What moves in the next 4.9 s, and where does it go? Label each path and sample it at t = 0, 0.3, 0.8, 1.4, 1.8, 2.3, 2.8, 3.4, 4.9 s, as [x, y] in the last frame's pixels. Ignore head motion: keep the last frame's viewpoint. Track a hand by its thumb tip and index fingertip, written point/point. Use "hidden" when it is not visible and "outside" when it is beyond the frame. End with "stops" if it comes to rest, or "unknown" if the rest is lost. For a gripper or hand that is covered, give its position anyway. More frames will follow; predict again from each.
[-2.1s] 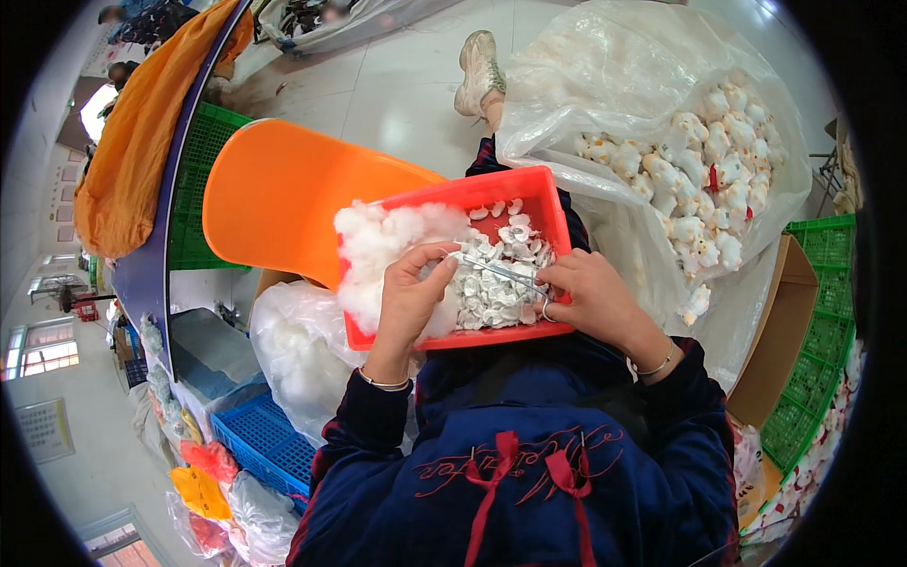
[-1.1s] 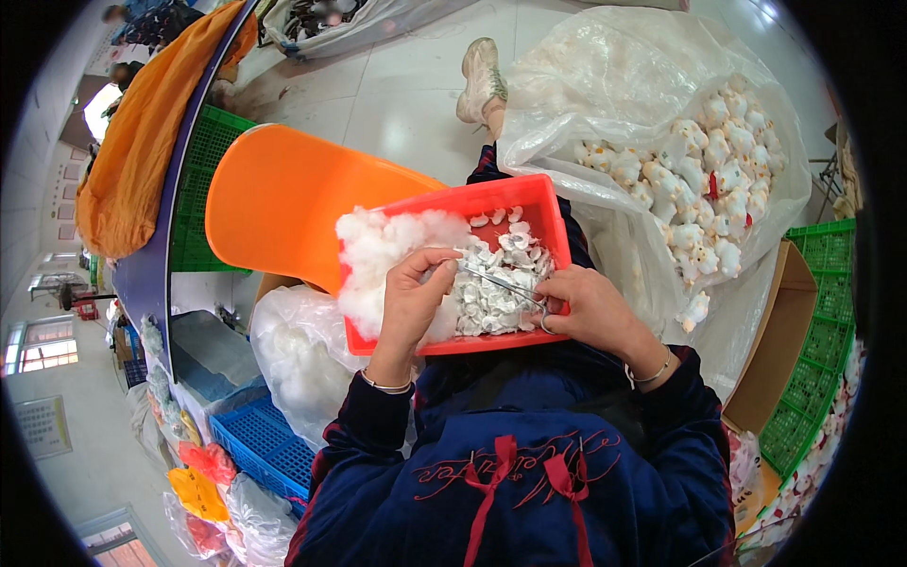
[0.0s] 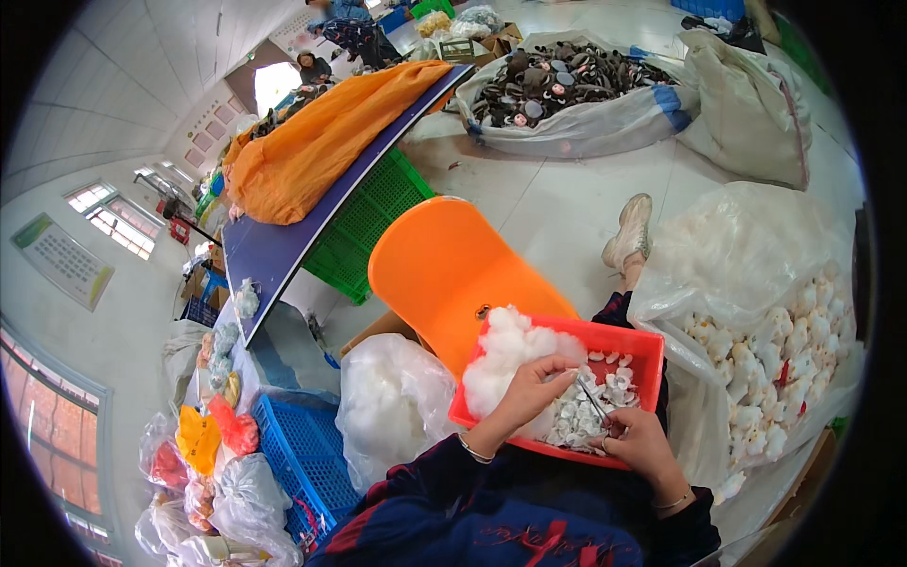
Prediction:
metal forceps: [594, 405] [594, 403] [596, 400] [596, 403] [597, 403] [598, 405] [596, 403] [595, 407] [594, 440]
small white fabric piece: [575, 376] [577, 374] [582, 372] [580, 374] [579, 376] [583, 375] [579, 372] [581, 374] [569, 403]
left hand: [574, 375]/[577, 372] [574, 373]/[579, 373] [575, 369]/[579, 370] [573, 368]/[580, 369] [575, 371]/[580, 374] [579, 370]/[582, 375] [575, 364]/[584, 373] [577, 374]/[575, 371] [566, 418]/[564, 420]
right hand: [593, 443]/[609, 429] [593, 443]/[609, 430] [598, 443]/[612, 433] [599, 443]/[612, 433] [597, 442]/[612, 430] [597, 441]/[610, 430] [593, 442]/[606, 431] [586, 448]/[603, 433] [600, 479]/[605, 470]

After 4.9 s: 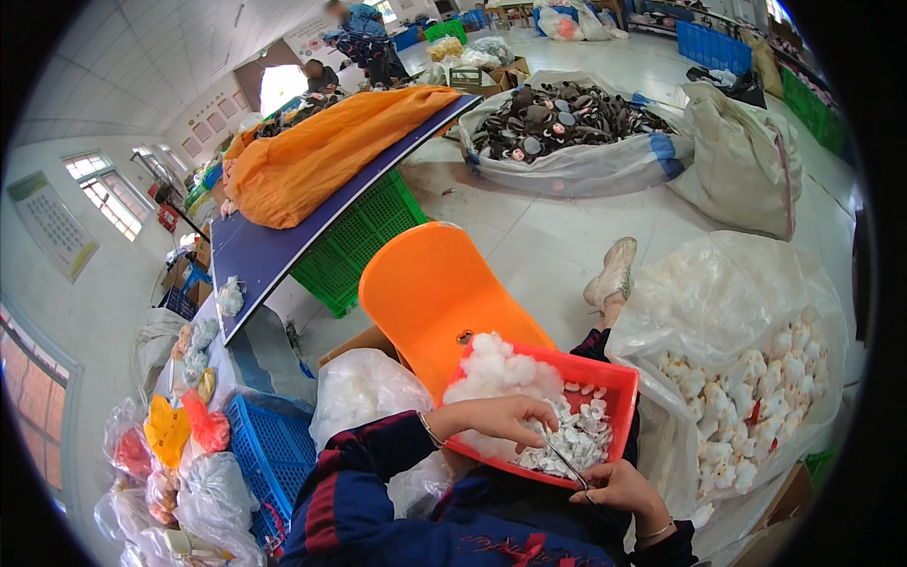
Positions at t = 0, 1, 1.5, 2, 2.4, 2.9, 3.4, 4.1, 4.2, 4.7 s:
metal forceps: [567, 464] [574, 460] [573, 459] [575, 454] [574, 454] [573, 447] [570, 443] [573, 439] stops
small white fabric piece: [546, 427] [547, 419] [552, 409] [549, 407] [549, 416] [551, 403] [553, 399] [558, 410] [556, 411] [539, 367]
left hand: [542, 441]/[540, 442] [544, 424]/[542, 427] [551, 412]/[541, 427] [550, 410]/[545, 423] [552, 415]/[549, 420] [550, 407]/[554, 404] [549, 401]/[558, 401] [556, 406]/[559, 408] [556, 408]/[557, 409] [529, 361]/[534, 371]
right hand: [572, 501]/[577, 493] [578, 498]/[584, 488] [576, 496]/[581, 484] [575, 492]/[583, 481] [574, 492]/[582, 482] [569, 488]/[580, 479] [563, 480]/[575, 474] [576, 469]/[588, 457] [579, 468]/[592, 455] [565, 474]/[586, 447]

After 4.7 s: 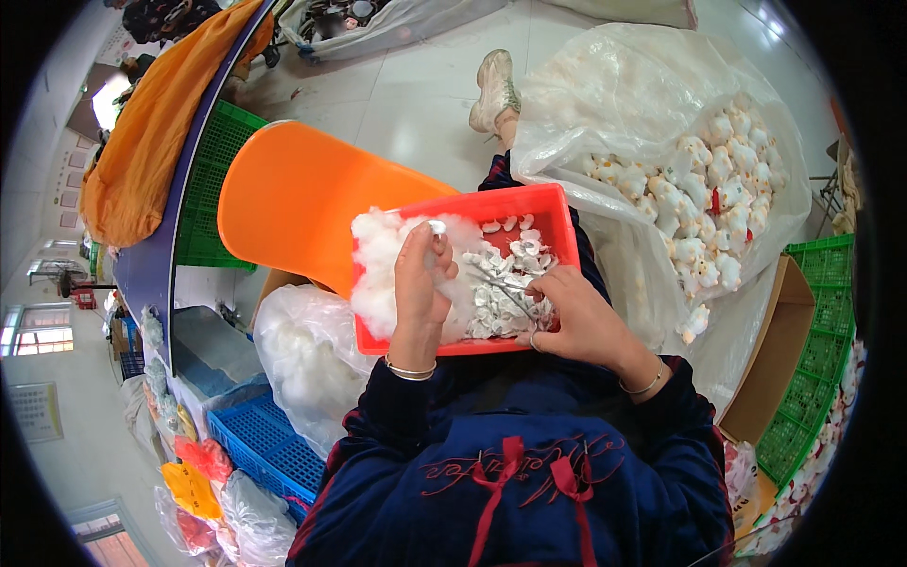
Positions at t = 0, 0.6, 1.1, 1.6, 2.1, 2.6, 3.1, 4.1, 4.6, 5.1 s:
metal forceps: [509, 291] [501, 304] [505, 283] [531, 271] [532, 277] [537, 276] [536, 269] [534, 269] [517, 264] [529, 276]
small white fabric piece: [437, 227] [459, 231] [454, 237] [466, 246] [488, 258] [480, 252] [480, 249] [494, 250] [463, 252] [476, 257]
tuft of white cotton stuffing: hidden [470, 287] [461, 263] [480, 267] [498, 270] [495, 267] [494, 253] [504, 258] [480, 254] [488, 260]
left hand: [421, 224]/[433, 233] [442, 228]/[453, 241] [438, 231]/[454, 228] [469, 248]/[473, 250] [481, 262]/[486, 264] [479, 258]/[483, 259] [478, 251]/[484, 255] [492, 254]/[496, 255] [470, 259]/[474, 244] [472, 260]/[481, 249]
right hand: [525, 337]/[536, 296] [521, 337]/[524, 317] [533, 315]/[531, 286] [556, 304]/[550, 277] [557, 311]/[552, 285] [562, 312]/[561, 278] [563, 303]/[558, 277] [562, 304]/[559, 279] [558, 309]/[554, 263] [553, 307]/[548, 277]

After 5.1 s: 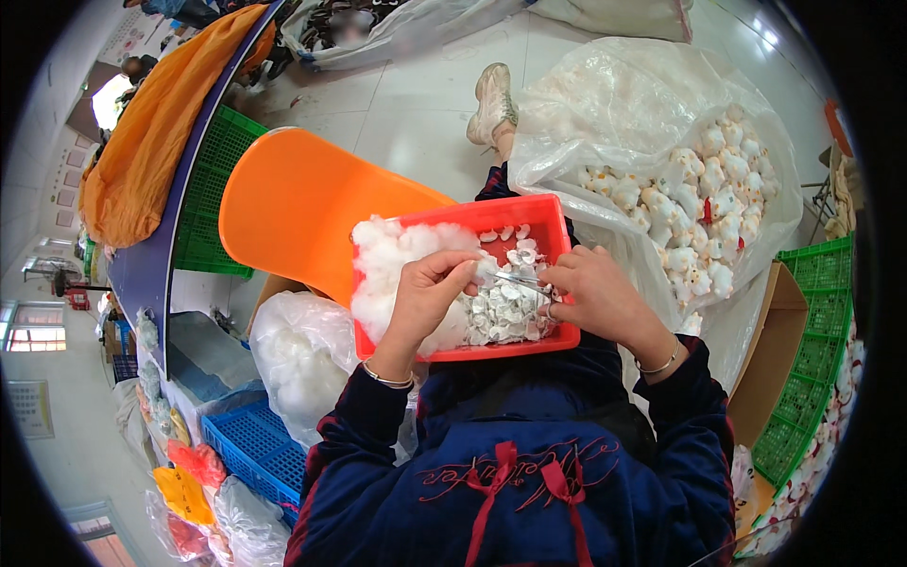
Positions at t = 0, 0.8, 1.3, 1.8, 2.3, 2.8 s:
metal forceps: [526, 283] [524, 277] [520, 270] [524, 265] [524, 277] [515, 273]
right hand: [549, 314]/[544, 284] [553, 310]/[549, 281] [560, 307]/[555, 267] [559, 309]/[555, 266] [553, 312]/[547, 282] [553, 310]/[547, 267]

